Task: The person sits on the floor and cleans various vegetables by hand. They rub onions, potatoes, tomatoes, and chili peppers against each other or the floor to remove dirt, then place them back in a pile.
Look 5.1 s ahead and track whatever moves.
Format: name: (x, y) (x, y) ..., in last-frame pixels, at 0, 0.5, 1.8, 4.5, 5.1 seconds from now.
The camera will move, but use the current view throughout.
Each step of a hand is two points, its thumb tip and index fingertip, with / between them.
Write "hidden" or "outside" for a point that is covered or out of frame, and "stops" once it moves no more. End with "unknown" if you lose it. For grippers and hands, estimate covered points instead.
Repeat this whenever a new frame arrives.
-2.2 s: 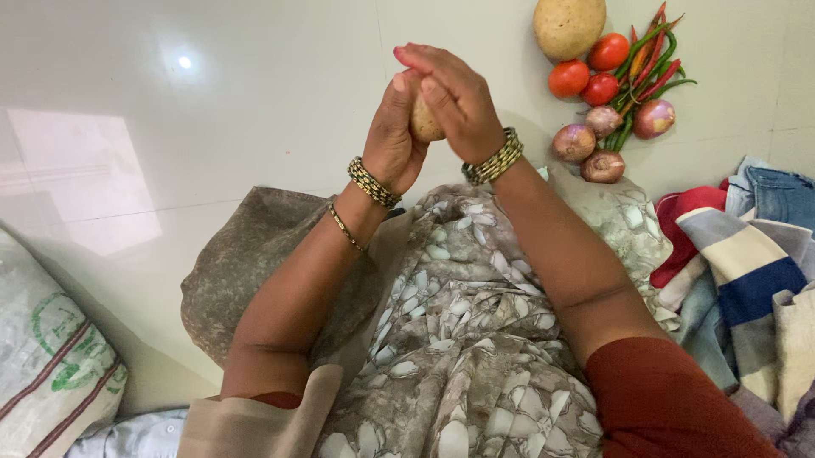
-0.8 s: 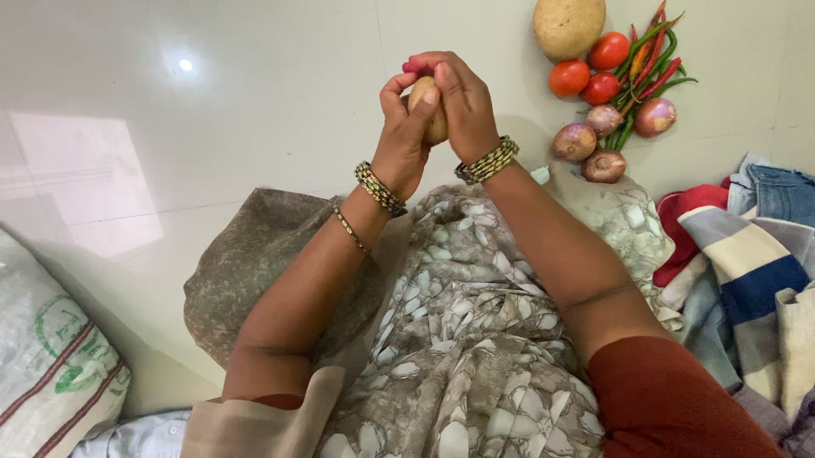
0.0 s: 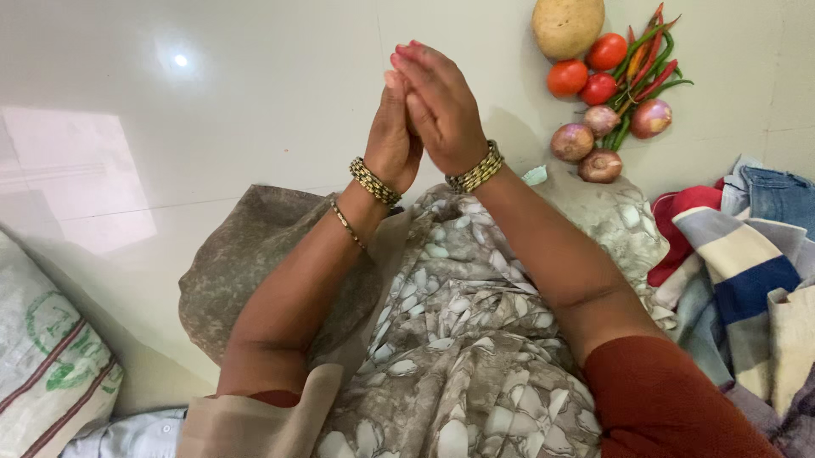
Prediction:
small potato: (427, 97) (427, 92) (422, 169) hidden hidden
left hand: (385, 72)/(422, 80) (438, 91)/(429, 73) (430, 178)/(417, 133) unknown
right hand: (410, 91)/(398, 56) (446, 63)/(415, 72) (435, 152)/(424, 147) unknown

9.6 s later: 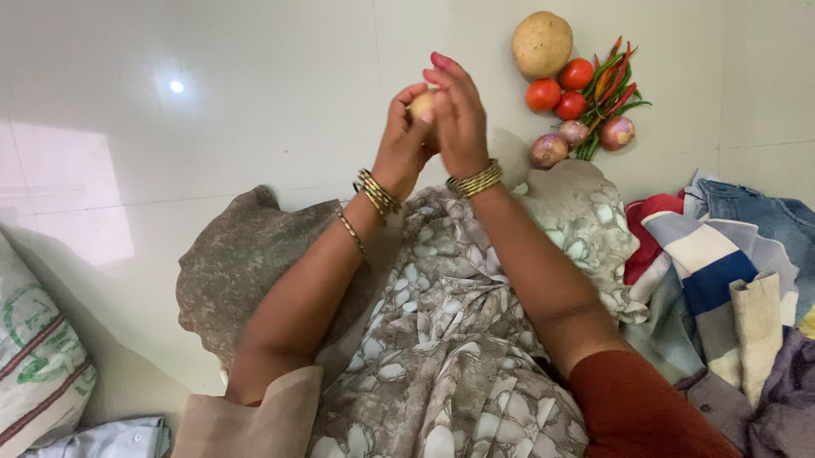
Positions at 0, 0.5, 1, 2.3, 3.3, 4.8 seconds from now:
small potato: (425, 114) (398, 87) (447, 122) (436, 118) (454, 128) (410, 90)
left hand: (427, 108)/(423, 87) (386, 83)/(403, 73) (442, 117)/(437, 93) (438, 103)/(433, 86) (447, 116)/(456, 91) (384, 83)/(403, 64)
right hand: (440, 91)/(425, 73) (404, 121)/(402, 83) (477, 83)/(432, 85) (457, 80)/(427, 75) (472, 75)/(455, 45) (418, 109)/(427, 64)

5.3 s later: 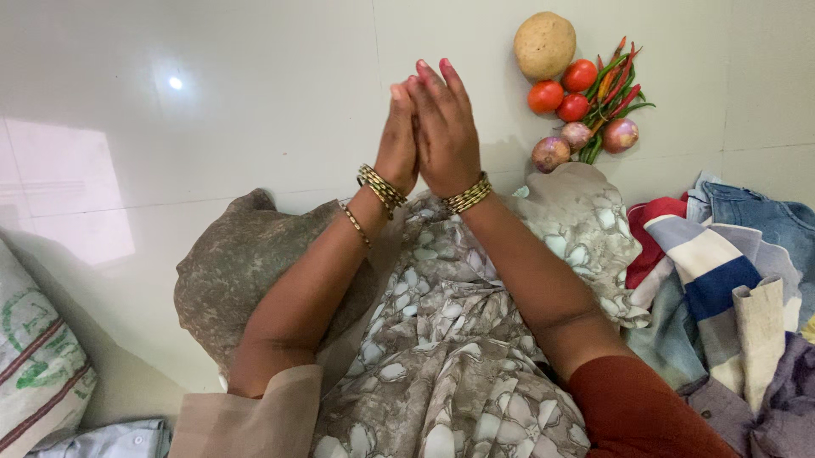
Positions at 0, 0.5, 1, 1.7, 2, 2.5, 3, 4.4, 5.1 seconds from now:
small potato: (427, 106) (442, 122) (395, 85) (446, 128) (416, 101) (425, 109) (433, 118) hidden (423, 115)
left hand: (393, 86)/(429, 72) (448, 113)/(437, 94) (377, 70)/(386, 54) (455, 119)/(449, 98) (402, 87)/(405, 72) (403, 94)/(433, 79) (423, 99)/(428, 84) (380, 84)/(410, 90) (401, 85)/(392, 51)
right hand: (416, 111)/(413, 76) (460, 75)/(428, 89) (395, 146)/(400, 101) (461, 81)/(431, 75) (427, 108)/(427, 71) (420, 113)/(415, 79) (454, 85)/(429, 76) (404, 124)/(398, 90) (440, 103)/(428, 88)

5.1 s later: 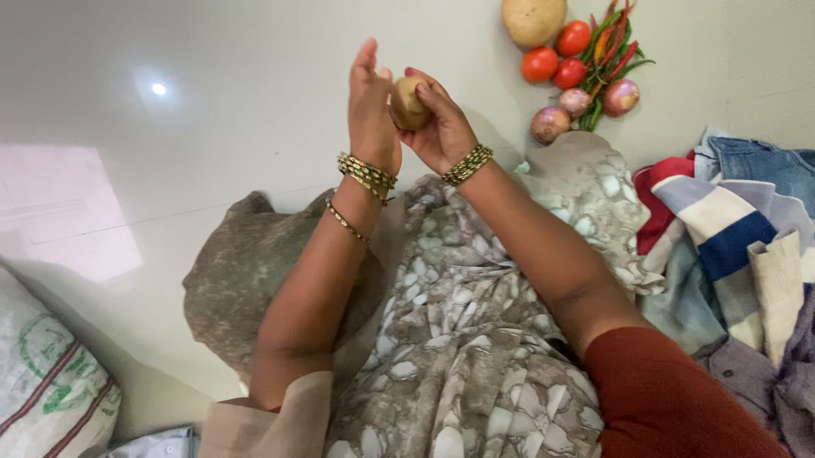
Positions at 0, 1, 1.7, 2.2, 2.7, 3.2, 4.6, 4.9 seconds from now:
small potato: (410, 102) (363, 40) (346, 46) stops
orange-red tomato: (539, 65) (539, 65) (554, 75) (517, 85) (465, 100) (379, 35) hidden (428, 89)
left hand: (382, 75)/(368, 40) (301, 13)/outside (338, 78)/(323, 59) (388, 104)/(372, 85) (420, 90)/(417, 81) (363, 38)/(388, 18) (409, 64)/(411, 68) (418, 66)/(416, 66)
right hand: (425, 88)/(410, 73) (370, 61)/(370, 11) (539, 78)/(561, 52) (508, 114)/(508, 82) (455, 111)/(454, 64) (403, 101)/(378, 66) (411, 70)/(390, 55) (450, 31)/(394, 48)

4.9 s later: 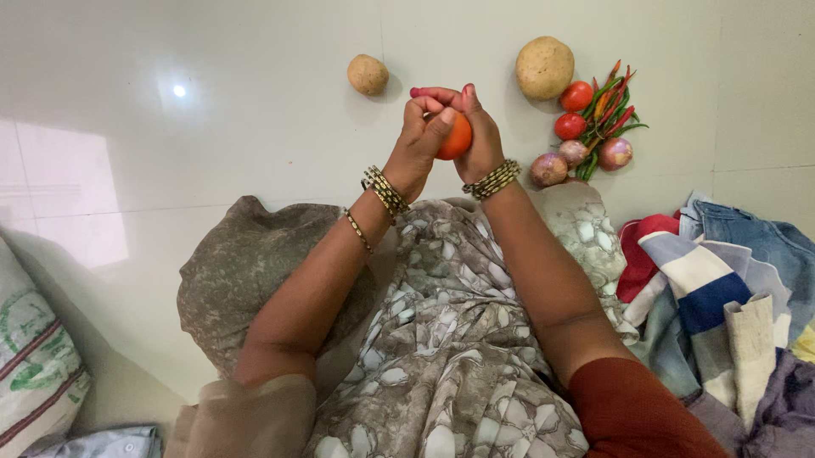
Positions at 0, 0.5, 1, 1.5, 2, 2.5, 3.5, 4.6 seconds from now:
orange-red tomato: (452, 135) (402, 96) (459, 132) (408, 94) (449, 141) (416, 95) (414, 97) (426, 111)
left hand: (442, 110)/(438, 108) (368, 75)/(402, 79) (469, 135)/(467, 108) (372, 78)/(409, 73) (457, 127)/(453, 114) (382, 84)/(412, 77) (374, 82)/(402, 71) (405, 97)/(428, 86)
right hand: (475, 86)/(423, 91) (408, 137)/(398, 103) (480, 81)/(439, 78) (401, 156)/(397, 112) (457, 103)/(429, 93) (411, 134)/(406, 101) (414, 131)/(421, 88) (424, 121)/(425, 87)

